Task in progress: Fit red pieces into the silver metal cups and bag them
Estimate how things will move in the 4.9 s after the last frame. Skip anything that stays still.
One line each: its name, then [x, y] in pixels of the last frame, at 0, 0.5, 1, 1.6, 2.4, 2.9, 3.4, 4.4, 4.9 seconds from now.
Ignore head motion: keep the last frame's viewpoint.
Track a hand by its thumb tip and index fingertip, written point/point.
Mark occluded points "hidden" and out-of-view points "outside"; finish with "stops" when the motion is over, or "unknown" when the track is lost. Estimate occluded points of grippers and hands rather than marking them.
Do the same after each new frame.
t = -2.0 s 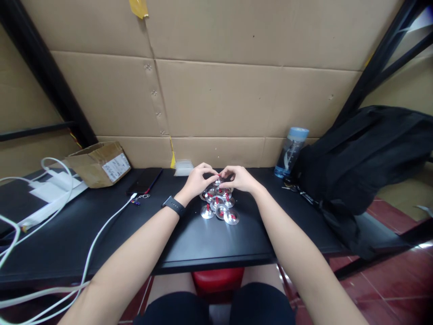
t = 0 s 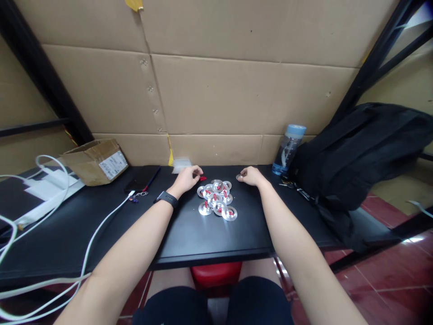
silver metal cup: [216, 184] [217, 184] [216, 185] [216, 186] [218, 170] [223, 173] [241, 178] hidden hidden
small red piece: hidden hidden hidden hidden [218, 171] [212, 173] [204, 177] hidden hidden
left hand: [200, 178]/[203, 176] [217, 186]/[217, 189] [216, 188]/[216, 188] [215, 186]/[214, 187] [218, 174]/[216, 172] [209, 173]/[210, 173] [202, 177]/[203, 177] [196, 176]/[204, 176] [196, 175]/[201, 175]
right hand: [238, 180]/[240, 176] [233, 177]/[232, 171] [220, 182]/[218, 176] [220, 180]/[217, 175] [215, 180]/[214, 167] [218, 184]/[215, 172] [238, 182]/[241, 176] [221, 179]/[215, 185] [225, 180]/[220, 183]

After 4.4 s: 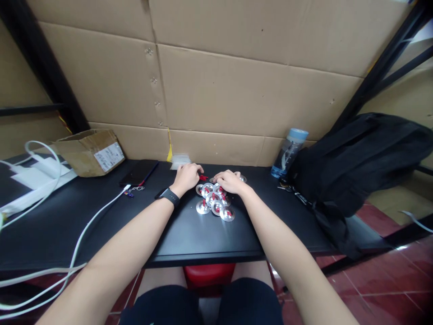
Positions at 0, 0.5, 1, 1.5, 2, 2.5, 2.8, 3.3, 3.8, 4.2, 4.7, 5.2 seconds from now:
silver metal cup: [213, 180] [220, 179] [223, 177] [220, 164] [213, 167] [219, 168] [237, 171] [240, 176] hidden hidden hidden hidden
silver metal cup: [228, 185] [228, 185] [228, 185] [228, 185] [228, 185] [228, 185] [228, 185] [228, 185] [230, 180] [228, 184] [222, 172] [239, 172]
small red piece: hidden hidden hidden [221, 165] [215, 167] [215, 169] [205, 174] [205, 177] hidden hidden hidden hidden
small red piece: hidden hidden hidden hidden hidden hidden hidden hidden [229, 181] [227, 185] [221, 173] [203, 171]
left hand: [195, 174]/[203, 174] [195, 173]/[200, 173] [198, 172]/[201, 173] [217, 175]/[218, 173] [216, 170]/[213, 167] [213, 171]/[215, 171] [203, 173]/[204, 174] [205, 176]/[206, 175] [209, 174]/[214, 172] [215, 178]/[220, 179] [217, 178]/[220, 177] [201, 172]/[200, 172]
right hand: [220, 178]/[214, 184] [224, 179]/[218, 182] [227, 177]/[226, 181] [220, 164]/[218, 165] [213, 167]/[213, 171] [214, 177]/[214, 164] [235, 177]/[236, 169] [238, 182]/[237, 175] [232, 177]/[227, 180] [235, 193]/[223, 181] [221, 182]/[215, 172] [239, 177]/[237, 171]

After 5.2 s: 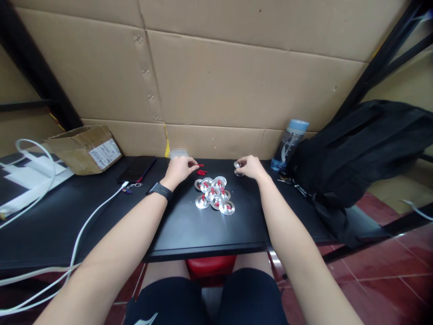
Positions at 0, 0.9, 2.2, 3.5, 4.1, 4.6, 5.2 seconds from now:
silver metal cup: [221, 181] [221, 181] [215, 165] hidden hidden hidden hidden
silver metal cup: hidden hidden hidden [219, 181] [218, 177] [215, 168] [216, 162]
small red piece: hidden hidden [212, 167] [202, 170] hidden hidden hidden
left hand: [199, 167]/[198, 167] [203, 171]/[199, 171] [212, 169]/[213, 168] [199, 168]/[200, 168] [212, 173]/[213, 173] [215, 168]/[214, 169] [215, 166]/[216, 166]
right hand: [237, 171]/[235, 165] [237, 173]/[235, 171] [211, 169]/[216, 165] [222, 176]/[223, 177] [218, 173]/[221, 175] [213, 163]/[219, 168] [216, 164]/[218, 160]

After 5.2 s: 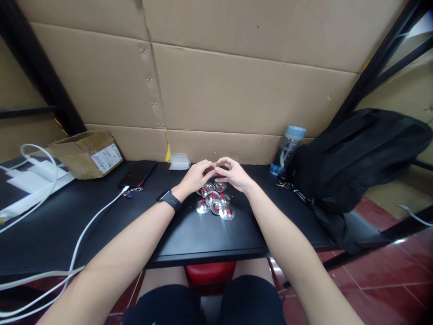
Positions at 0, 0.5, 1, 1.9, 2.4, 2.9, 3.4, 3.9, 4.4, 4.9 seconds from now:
silver metal cup: [216, 167] [213, 170] [226, 169] [238, 176] hidden hidden hidden hidden hidden hidden
silver metal cup: [220, 187] [220, 187] [220, 187] [220, 187] [219, 182] [215, 170] [237, 172] hidden hidden hidden
silver metal cup: [207, 188] [207, 188] [207, 188] [207, 188] [207, 188] [207, 188] [207, 188] [209, 188] [209, 181] [213, 167]
small red piece: hidden [209, 169] [202, 172] [203, 176] hidden hidden hidden hidden hidden hidden
small red piece: hidden hidden [220, 187] [220, 187] [219, 184] [213, 172] [202, 175] hidden hidden hidden
small red piece: hidden hidden hidden hidden hidden hidden hidden hidden [209, 178] [214, 167]
left hand: [215, 171]/[216, 171] [208, 168]/[211, 168] [200, 169]/[200, 171] [201, 175]/[198, 176] [206, 175]/[205, 174] [213, 172]/[212, 174] [200, 175]/[198, 176] [206, 186]/[206, 184] [209, 178]/[210, 178] [211, 172]/[208, 169]
right hand: [216, 170]/[219, 165] [210, 178]/[212, 166] [224, 177]/[223, 168] [239, 180]/[238, 176] [221, 180]/[223, 182] [212, 170]/[217, 172] [234, 177]/[237, 172] [234, 178]/[236, 175] [209, 186]/[212, 180] [211, 171]/[218, 164]

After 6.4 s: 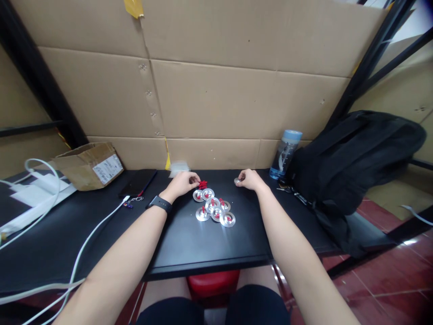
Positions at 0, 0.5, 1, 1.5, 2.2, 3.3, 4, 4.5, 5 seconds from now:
silver metal cup: [208, 194] [209, 193] [212, 174] [229, 170] [238, 181] hidden hidden hidden hidden
silver metal cup: [198, 195] [198, 195] [198, 195] [198, 195] [201, 195] [228, 171] hidden hidden hidden
silver metal cup: [212, 205] [212, 205] [212, 205] [212, 205] [212, 205] [212, 205] [212, 205] [209, 194] [212, 176]
small red piece: [207, 196] [210, 186] [213, 174] [206, 179] hidden hidden hidden hidden hidden
small red piece: [198, 195] [198, 195] [198, 195] [198, 195] hidden [206, 178] hidden hidden hidden
small red piece: hidden hidden hidden hidden hidden [213, 202] [213, 202] [210, 196] [210, 176]
left hand: [199, 184]/[199, 184] [208, 195]/[208, 195] [212, 177]/[213, 176] [204, 180]/[204, 181] [200, 199]/[200, 198] [206, 180]/[205, 176] [200, 182]/[201, 181] [199, 179]/[201, 178] [211, 178]/[211, 178]
right hand: [237, 185]/[239, 181] [219, 187]/[218, 185] [210, 179]/[210, 172] [223, 175]/[226, 169] [234, 185]/[236, 179] [224, 179]/[226, 170] [229, 187]/[228, 181] [211, 193]/[212, 192] [210, 175]/[213, 176]

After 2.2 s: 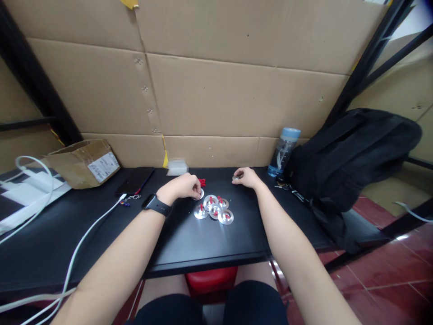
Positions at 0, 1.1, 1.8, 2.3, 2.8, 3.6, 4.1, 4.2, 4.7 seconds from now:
silver metal cup: [199, 193] [226, 169] hidden hidden hidden hidden hidden hidden hidden
silver metal cup: [210, 202] [210, 202] [210, 202] [207, 192] [210, 174] [237, 175] [237, 178] [236, 178] hidden
small red piece: hidden [211, 200] [211, 200] [208, 193] [208, 174] [201, 181] [203, 181] [204, 181] hidden
left hand: [198, 197]/[199, 196] [204, 178]/[203, 174] [198, 180]/[199, 179] [197, 177]/[199, 176] [209, 176]/[209, 176] [198, 180]/[198, 180] [201, 181]/[203, 181] [202, 182]/[203, 181] [199, 177]/[201, 178]
right hand: [233, 183]/[234, 177] [222, 177]/[224, 168] [227, 185]/[227, 179] [210, 191]/[210, 190] [208, 173]/[211, 174] [236, 176]/[237, 173] [234, 180]/[234, 178] [234, 180]/[234, 178] [220, 203]/[219, 199]

